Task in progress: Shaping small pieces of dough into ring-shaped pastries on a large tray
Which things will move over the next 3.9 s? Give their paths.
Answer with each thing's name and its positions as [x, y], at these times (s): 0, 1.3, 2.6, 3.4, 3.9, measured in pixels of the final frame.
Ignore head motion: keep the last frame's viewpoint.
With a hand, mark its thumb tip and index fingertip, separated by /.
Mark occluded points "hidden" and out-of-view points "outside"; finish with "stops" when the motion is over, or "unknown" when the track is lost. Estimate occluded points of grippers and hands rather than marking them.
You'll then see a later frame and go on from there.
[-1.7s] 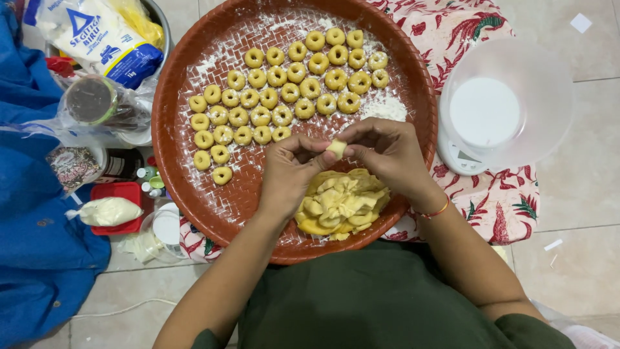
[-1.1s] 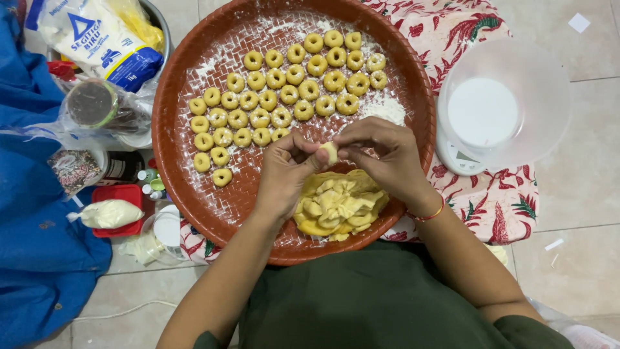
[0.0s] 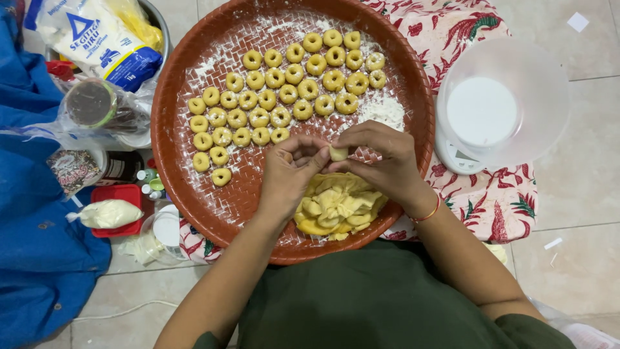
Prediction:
left hand: [328, 149]/[326, 145] [337, 153]/[329, 140] [326, 158]/[332, 160] [333, 159]/[337, 156] [336, 161]/[341, 162]
right hand: [330, 164]/[336, 145] [336, 154]/[341, 126] [336, 163]/[337, 151] [342, 152]/[344, 145] [344, 155]/[344, 146]

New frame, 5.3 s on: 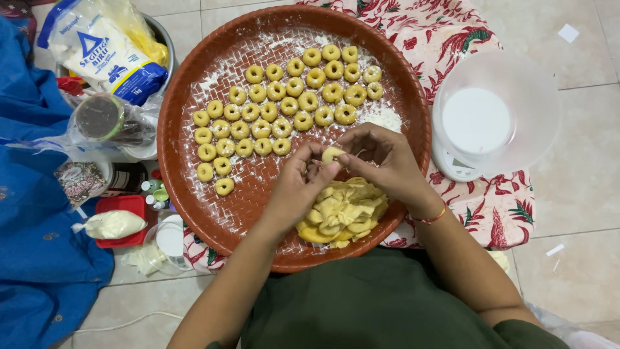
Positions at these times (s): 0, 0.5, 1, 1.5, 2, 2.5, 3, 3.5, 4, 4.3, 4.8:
small yellow dough ring: [332, 155] [334, 156] [329, 158] [329, 157] [333, 161] [332, 167] [330, 155] [334, 158] [336, 164] [336, 159] [298, 159]
left hand: [337, 165]/[334, 155] [337, 164]/[331, 157] [331, 170]/[328, 164] [328, 162]/[331, 165] [326, 156]/[332, 170] [326, 157]/[331, 173] [329, 162]/[336, 167] [334, 162]/[332, 171] [328, 161]/[336, 177] [332, 162]/[334, 171] [296, 165]/[291, 155]
right hand: [340, 162]/[341, 145] [339, 157]/[335, 140] [338, 162]/[335, 149] [336, 165]/[334, 150] [337, 170]/[340, 156] [336, 165]/[333, 155] [334, 166]/[332, 143] [339, 156]/[336, 152] [339, 156]/[333, 150] [343, 158]/[340, 145] [346, 151]/[347, 117]

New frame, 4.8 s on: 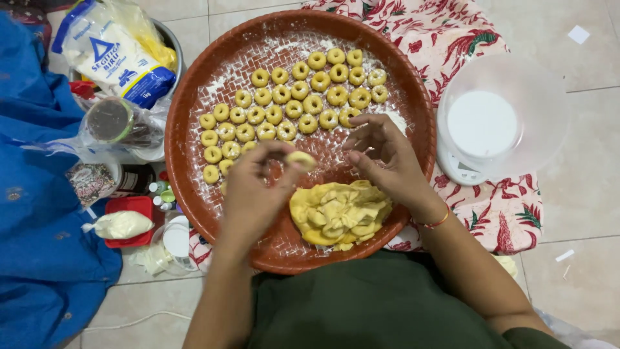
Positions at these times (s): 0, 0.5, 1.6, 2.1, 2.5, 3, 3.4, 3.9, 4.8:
small yellow dough ring: [300, 160] [247, 165] stops
small piece of yellow dough: hidden hidden hidden [367, 192] [391, 169] [378, 180] [369, 189] [381, 181] [422, 145]
left hand: [299, 167]/[294, 156] [246, 170]/[242, 154] [356, 217]/[342, 187] [344, 213]/[342, 191] [343, 210]/[341, 189] [350, 213]/[340, 187] [374, 240]/[344, 193] [347, 217]/[346, 191] [367, 193]/[343, 182]
right hand: [348, 153]/[350, 119] [344, 152]/[341, 133] [354, 196]/[354, 195] [360, 194]/[363, 195] [384, 172]/[377, 173] [465, 160]/[458, 144] [365, 195]/[365, 186] [379, 178]/[374, 192] [436, 132]/[418, 125]

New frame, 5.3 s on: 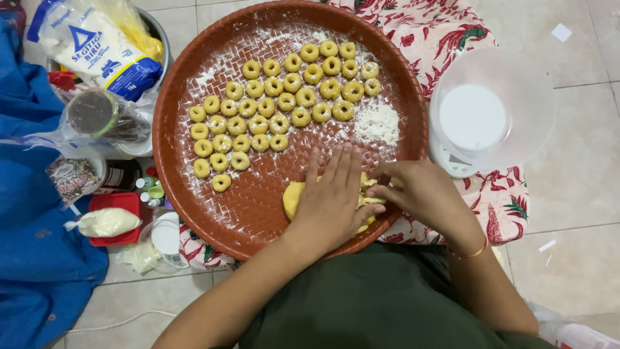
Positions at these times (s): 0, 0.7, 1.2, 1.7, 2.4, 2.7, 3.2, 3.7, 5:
small piece of yellow dough: [373, 183] [393, 179] [398, 120] [364, 112] [360, 101] [357, 111] [344, 120] [332, 141] [330, 153]
left hand: [383, 206]/[358, 154] [374, 198]/[367, 154] [358, 177]/[345, 142] [344, 168]/[341, 160] [340, 170]/[336, 166] [340, 165]/[328, 166] [330, 154]/[319, 157] [317, 142]/[315, 146] [334, 159]/[320, 180]
right hand: [374, 190]/[380, 179] [404, 168]/[392, 183] [393, 100]/[385, 116] [358, 96]/[348, 107] [363, 99]/[352, 91] [361, 103]/[349, 103] [345, 122]/[332, 127] [329, 149]/[313, 137] [333, 151]/[331, 146]

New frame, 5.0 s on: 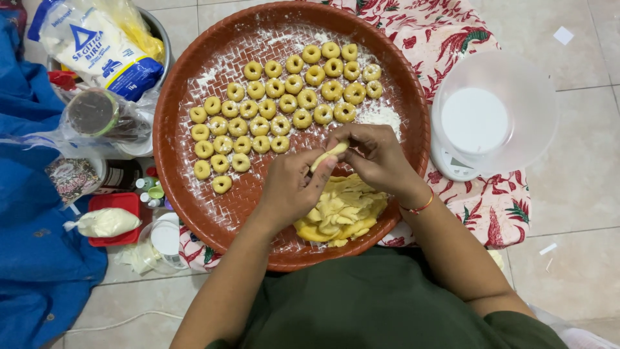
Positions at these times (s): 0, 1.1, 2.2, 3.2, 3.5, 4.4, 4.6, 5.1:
small piece of yellow dough: [329, 155] [350, 164] [360, 107] [365, 115] [364, 99] [348, 116] [354, 108] [367, 113]
left hand: [333, 161]/[319, 182] [337, 186]/[328, 204] [344, 203]/[347, 202] [362, 211]/[346, 205] [364, 195]/[342, 206] [317, 156]/[309, 176] stops
right hand: [332, 153]/[330, 149] [353, 156]/[345, 176] [367, 100]/[352, 91] [364, 102]/[356, 107] [370, 101]/[359, 82] [345, 125]/[335, 118] [352, 109]/[342, 90] [368, 100]/[358, 108]

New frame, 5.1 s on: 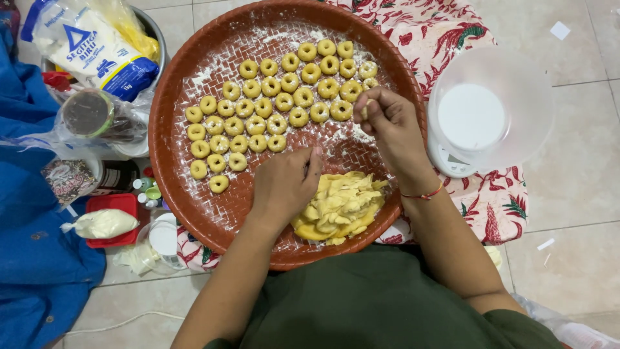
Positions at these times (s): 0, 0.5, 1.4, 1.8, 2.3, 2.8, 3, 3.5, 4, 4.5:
small piece of yellow dough: [365, 111] [358, 112] [352, 117] [349, 123] [323, 116] [325, 130] [327, 130] [328, 133] [332, 143] [330, 137]
left hand: [317, 156]/[309, 176] [319, 156]/[311, 178] [320, 158]/[309, 180] [328, 152]/[318, 176] [315, 120]/[313, 146] [322, 135]/[320, 137] [324, 133]/[321, 136] [332, 139]/[327, 138] [336, 147]/[321, 151] [330, 140]/[322, 159]
right hand: [366, 99]/[356, 107] [363, 101]/[351, 102] [354, 111]/[338, 108] [349, 117]/[336, 118] [324, 116]/[318, 98] [331, 126]/[330, 112] [333, 126]/[335, 118] [336, 128]/[332, 120] [333, 129]/[337, 115] [333, 126]/[336, 108]

